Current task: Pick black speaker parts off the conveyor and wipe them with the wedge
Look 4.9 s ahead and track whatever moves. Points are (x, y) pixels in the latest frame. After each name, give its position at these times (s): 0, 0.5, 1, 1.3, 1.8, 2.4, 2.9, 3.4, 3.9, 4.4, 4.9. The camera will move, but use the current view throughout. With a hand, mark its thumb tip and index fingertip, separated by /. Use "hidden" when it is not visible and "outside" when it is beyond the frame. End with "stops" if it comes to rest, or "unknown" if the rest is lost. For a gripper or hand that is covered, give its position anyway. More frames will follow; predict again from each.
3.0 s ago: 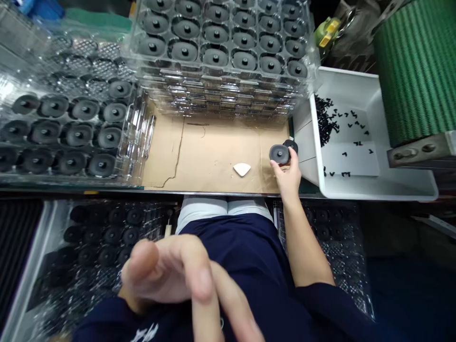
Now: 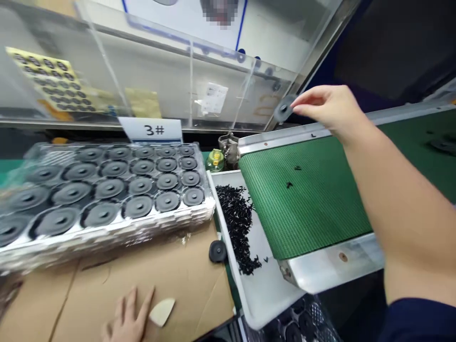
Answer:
black oval speaker part: (284, 108) outside outside outside outside outside outside outside outside outside outside
cream wedge sponge: (162, 312) (162, 312) (162, 312) (162, 312) (150, 324) outside outside hidden (164, 327) outside outside
right hand: (297, 111)/(295, 108) outside outside outside (143, 330)/(149, 313) outside outside outside outside/(160, 320) outside outside/(123, 340)

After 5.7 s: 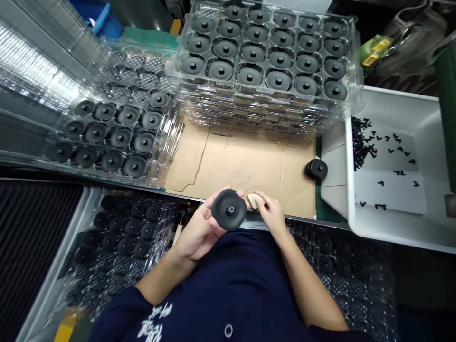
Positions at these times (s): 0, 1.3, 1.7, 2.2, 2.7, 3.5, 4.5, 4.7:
cream wedge sponge: (254, 200) (207, 209) (252, 195) (231, 184) (249, 189) (270, 195) (251, 188) (256, 185)
right hand: (263, 194)/(258, 189) (238, 210)/(220, 201) (255, 195)/(250, 188) (239, 207)/(228, 191) (245, 219)/(223, 212) (266, 201)/(259, 191) (253, 187)/(248, 179) (260, 189)/(257, 177)

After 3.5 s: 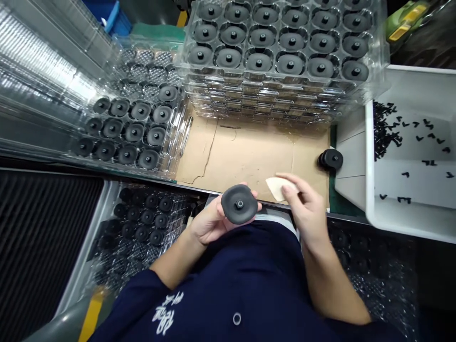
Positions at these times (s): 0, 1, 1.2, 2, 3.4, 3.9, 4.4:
black oval speaker part: (239, 204) (231, 197) (240, 203) (250, 223) (240, 206) (145, 137) (145, 88)
cream wedge sponge: (279, 187) (258, 182) (264, 179) stops
left hand: (233, 210)/(247, 188) (211, 188)/(245, 181) (234, 217)/(229, 173) (255, 242)/(234, 178) (243, 205)/(236, 210) (147, 135)/(145, 148) (142, 80)/(138, 89)
right hand: (274, 192)/(267, 182) (260, 181)/(256, 173) (267, 182)/(265, 171) (260, 226)/(249, 212) (272, 219)/(265, 214) (284, 175)/(283, 176) (286, 176)/(285, 175)

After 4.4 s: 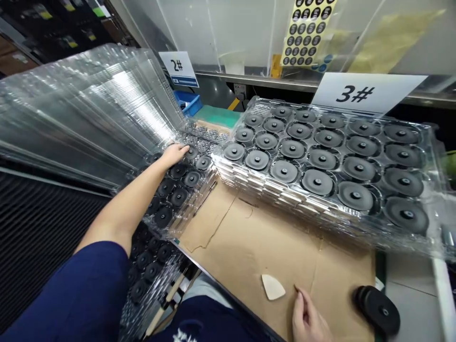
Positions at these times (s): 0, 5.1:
left hand: (189, 149)/(184, 152) outside/(239, 339)
right hand: (301, 293)/(300, 288) outside

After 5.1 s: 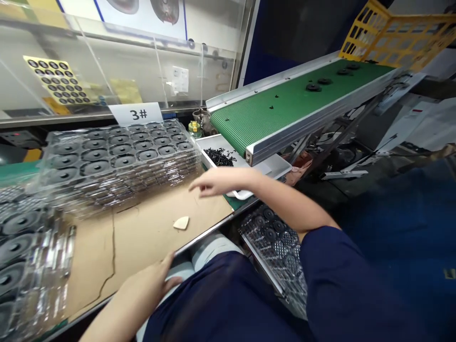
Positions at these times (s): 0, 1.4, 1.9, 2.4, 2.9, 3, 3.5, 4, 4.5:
black oval speaker part: (313, 88) hidden (314, 90) (288, 54) (219, 163) (210, 178) (173, 246) (164, 257) (164, 261)
left hand: (174, 271)/(176, 249) (159, 240)/(162, 216) (157, 241)/(163, 216) (159, 242)/(164, 215) (179, 176)/(186, 176) (178, 178)/(192, 178) (130, 253)/(177, 234) (111, 263)/(156, 240) (111, 260)/(152, 242)

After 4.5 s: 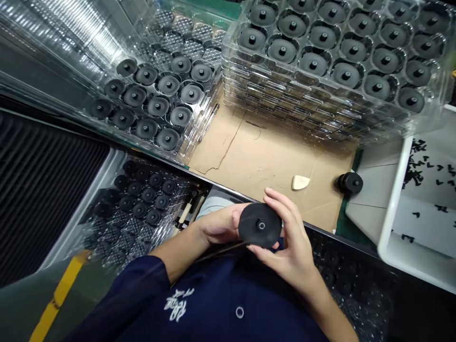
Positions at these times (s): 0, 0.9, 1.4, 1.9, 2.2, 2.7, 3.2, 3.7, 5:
black oval speaker part: (260, 226) (267, 222) (293, 225) (303, 229) (297, 225) (280, 208) (273, 203) (273, 203) (276, 225)
left hand: (258, 224)/(282, 224) (246, 207)/(276, 211) (272, 226)/(273, 221) (280, 231)/(281, 225) (280, 226)/(275, 220) (271, 212)/(266, 210) (267, 207)/(262, 205) (267, 206)/(260, 204) (260, 219)/(257, 229)
right hand: (248, 241)/(263, 198) (255, 236)/(274, 199) (275, 237)/(302, 203) (285, 238)/(318, 209) (282, 233)/(310, 205) (270, 219)/(284, 193) (266, 216)/(281, 189) (266, 216)/(280, 189) (266, 242)/(284, 202)

